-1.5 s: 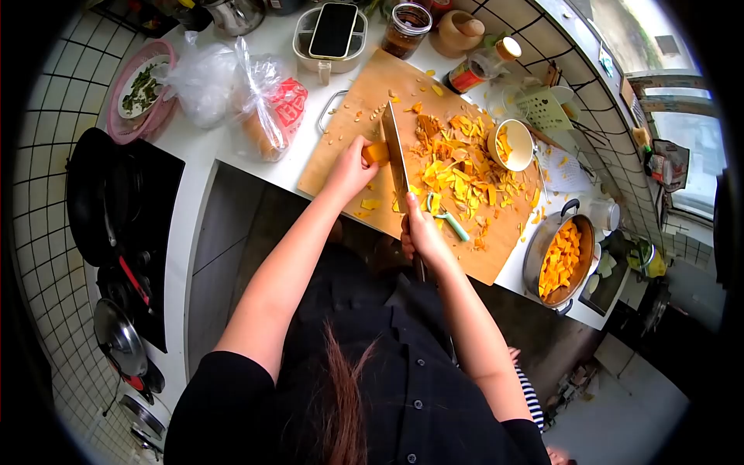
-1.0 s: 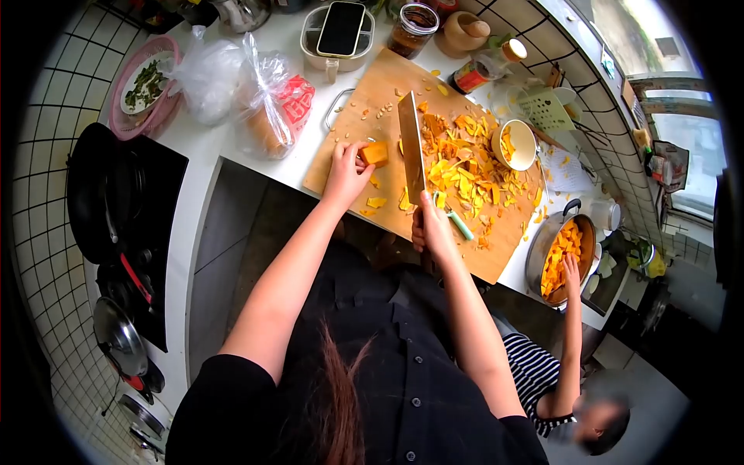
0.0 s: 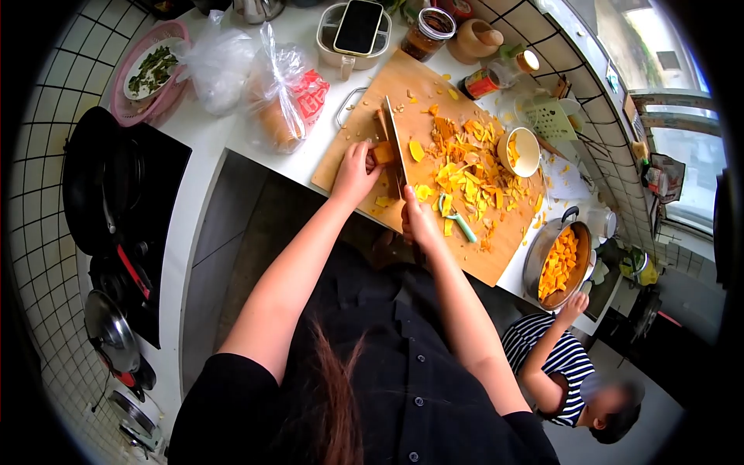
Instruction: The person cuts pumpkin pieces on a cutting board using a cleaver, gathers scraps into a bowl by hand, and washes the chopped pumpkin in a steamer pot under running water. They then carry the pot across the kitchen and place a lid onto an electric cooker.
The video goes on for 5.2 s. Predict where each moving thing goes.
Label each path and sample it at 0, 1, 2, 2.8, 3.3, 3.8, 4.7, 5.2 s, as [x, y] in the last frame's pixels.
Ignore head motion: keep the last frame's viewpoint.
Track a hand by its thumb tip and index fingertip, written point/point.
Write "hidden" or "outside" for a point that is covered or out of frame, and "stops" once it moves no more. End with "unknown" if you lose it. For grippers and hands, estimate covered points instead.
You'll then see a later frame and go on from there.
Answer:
cleaver with dark wooden handle: [395, 155] [388, 149] [475, 188] [491, 213] [479, 194] stops
orange pumpkin chunk: [381, 152] [376, 154] [398, 152] [397, 148] [370, 158] [363, 183] [335, 207] [431, 244]
left hand: [379, 166]/[374, 149] [379, 168]/[371, 153] [410, 171]/[384, 135] [406, 159]/[392, 135] [384, 160]/[372, 154] [375, 180]/[368, 177] [350, 205]/[340, 202] [440, 234]/[438, 236]
right hand: [408, 187]/[412, 219] [405, 184]/[409, 220] [487, 236]/[481, 259] [505, 251]/[512, 256] [498, 234]/[506, 231] [547, 279]/[552, 279] [523, 445]/[540, 436] [551, 420]/[569, 417]

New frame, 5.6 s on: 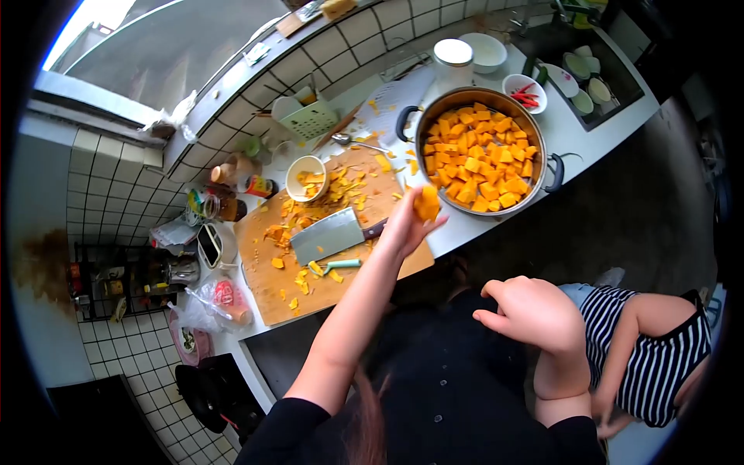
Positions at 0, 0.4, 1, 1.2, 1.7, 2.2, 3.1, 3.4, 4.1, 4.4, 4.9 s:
cleaver with dark wooden handle: [331, 235] [331, 235] [330, 237] [330, 238] [331, 237] [311, 250] [278, 285] [272, 284] [268, 280] [270, 278] [275, 280]
pumpkin chunk with pulp and rind: hidden hidden hidden hidden [285, 233] [261, 265] [279, 283] stops
left hand: [416, 188]/[430, 189] [373, 212]/[389, 209] [270, 289]/[273, 286] [266, 261]/[263, 257] [273, 239]/[267, 224] [255, 266]/[246, 266] [269, 284]/[267, 290] stops
right hand: [484, 315]/[495, 299] [481, 285]/[486, 271] [374, 240]/[367, 227] [374, 236]/[366, 225] [371, 231]/[365, 223] [345, 259]/[353, 253] [290, 322]/[295, 324] [279, 316]/[285, 324] [274, 297]/[282, 316] [276, 292]/[284, 311] [281, 301]/[289, 319]

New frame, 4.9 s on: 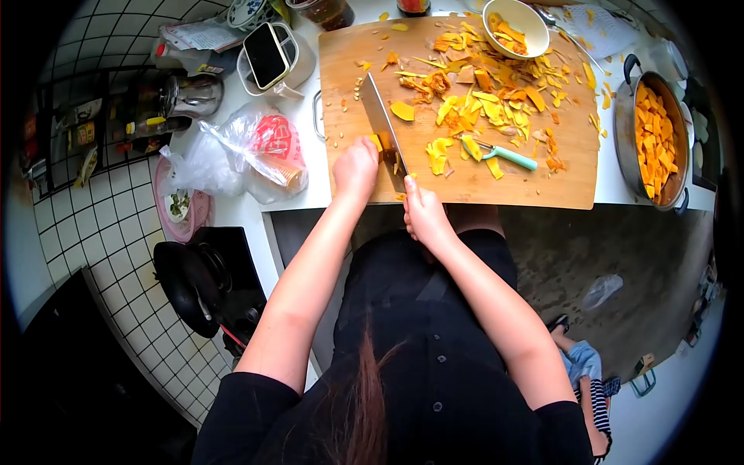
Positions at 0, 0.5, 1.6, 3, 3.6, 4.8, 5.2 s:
cleaver with dark wooden handle: [385, 137] [430, 121] [495, 108] [548, 146] [626, 134] [438, 136] [391, 140]
pumpkin chunk with pulp and rind: [377, 143] [358, 151] [369, 147] [392, 124] [392, 124] [371, 135] [359, 145]
small pumpkin piece: hidden hidden hidden [472, 110] [529, 120] hidden hidden
left hand: [368, 140]/[364, 153] [340, 147]/[341, 155] [356, 147]/[376, 166] [481, 106]/[520, 112] [512, 89]/[537, 103] [380, 151]/[380, 138] [363, 154]/[351, 139]
right hand: [408, 178]/[409, 210] [458, 178]/[457, 199] [524, 174]/[525, 195] [582, 203]/[562, 243] [649, 177]/[639, 207] [477, 188]/[471, 222] [428, 189]/[430, 221]

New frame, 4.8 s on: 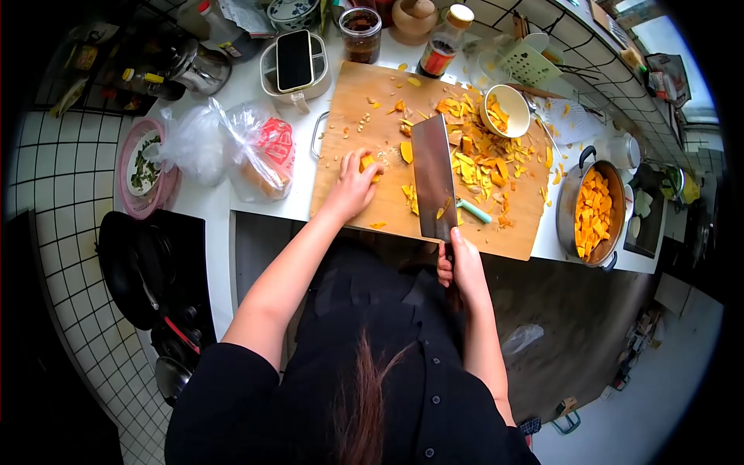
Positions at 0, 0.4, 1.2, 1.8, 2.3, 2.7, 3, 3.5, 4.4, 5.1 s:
cleaver with dark wooden handle: [435, 183] [397, 176] [358, 161] [352, 156] [353, 163] [352, 159] [352, 159] [355, 149] [373, 156] [358, 162]
pumpkin chunk with pulp and rind: [370, 166] [356, 172] [357, 171] [356, 172] [347, 179] [347, 178] [346, 177] [357, 171] [362, 179] [351, 175]
left hand: [372, 182]/[377, 171] [357, 181]/[351, 165] [360, 188]/[349, 161] [360, 187]/[349, 161] [356, 183]/[348, 163] [356, 182]/[349, 162] [358, 183]/[349, 164] [363, 185]/[353, 165] [358, 177]/[353, 174] [358, 181]/[354, 171]
right hand: [456, 228]/[445, 253] [419, 221]/[413, 247] [382, 205]/[386, 226] [371, 202]/[380, 223] [362, 206]/[375, 228] [362, 197]/[373, 220] [361, 196]/[372, 218] [367, 185]/[374, 211] [387, 205]/[385, 236] [371, 220]/[377, 212]

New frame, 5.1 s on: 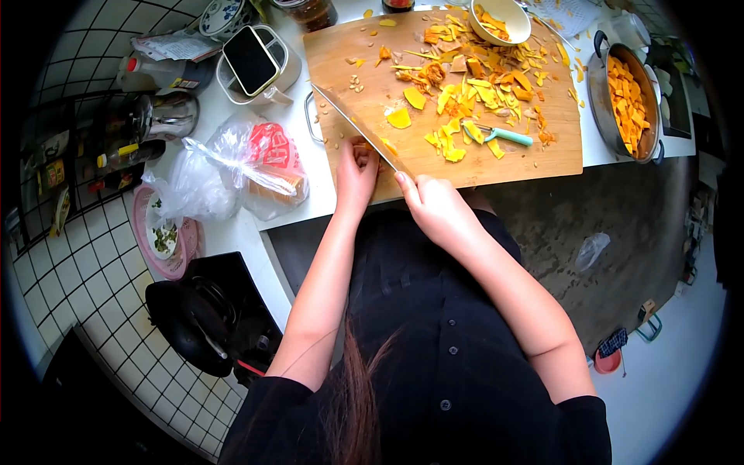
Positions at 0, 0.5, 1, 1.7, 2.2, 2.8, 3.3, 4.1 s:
cleaver with dark wooden handle: [363, 131] [362, 130] [361, 122] [365, 130] [374, 134] [367, 156] [364, 145] [499, 122]
pumpkin chunk with pulp and rind: [364, 146] [366, 150] [373, 147] [378, 157] [379, 156] [369, 174] [369, 168] [373, 146]
left hand: [373, 150]/[365, 141] [373, 148]/[365, 144] [377, 151]/[368, 147] [373, 141]/[368, 143] [369, 154]/[362, 154] [380, 167]/[365, 153] [383, 165]/[369, 154] [369, 150]/[366, 138]
right hand: [403, 190]/[408, 178] [391, 174]/[414, 193] [396, 159]/[411, 182] [397, 165]/[414, 186] [418, 178]/[432, 200] [404, 197]/[430, 206] [392, 185]/[419, 193] [524, 185]/[529, 202]

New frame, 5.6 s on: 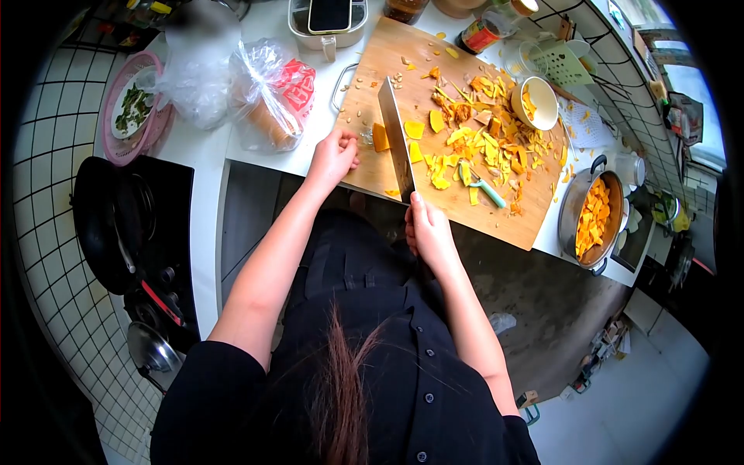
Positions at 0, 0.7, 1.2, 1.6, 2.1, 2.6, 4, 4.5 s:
cleaver with dark wooden handle: [396, 145] [389, 141] [383, 135] [435, 140] [490, 186] [585, 256] [586, 231] [585, 226]
pumpkin chunk with pulp and rind: [380, 137] [380, 137] [375, 141] [390, 148] [455, 169] [541, 210] hidden hidden
thin yellow pumpkin slice: [414, 129] [414, 129] [414, 129] [414, 129] [414, 129] [414, 129] [413, 129] [429, 138]
left hand: [354, 141]/[356, 140] [355, 141]/[353, 132] [378, 151]/[369, 128] [375, 119]/[405, 129] [457, 149]/[483, 160] [541, 190]/[547, 201] [412, 137]/[401, 119] [435, 137]/[428, 131]
right hand: [415, 194]/[410, 222] [403, 182]/[401, 215] [399, 181]/[402, 211] [474, 192]/[459, 236] [513, 229]/[499, 268] [581, 291]/[566, 313] [590, 262]/[576, 283] [590, 258]/[577, 278]

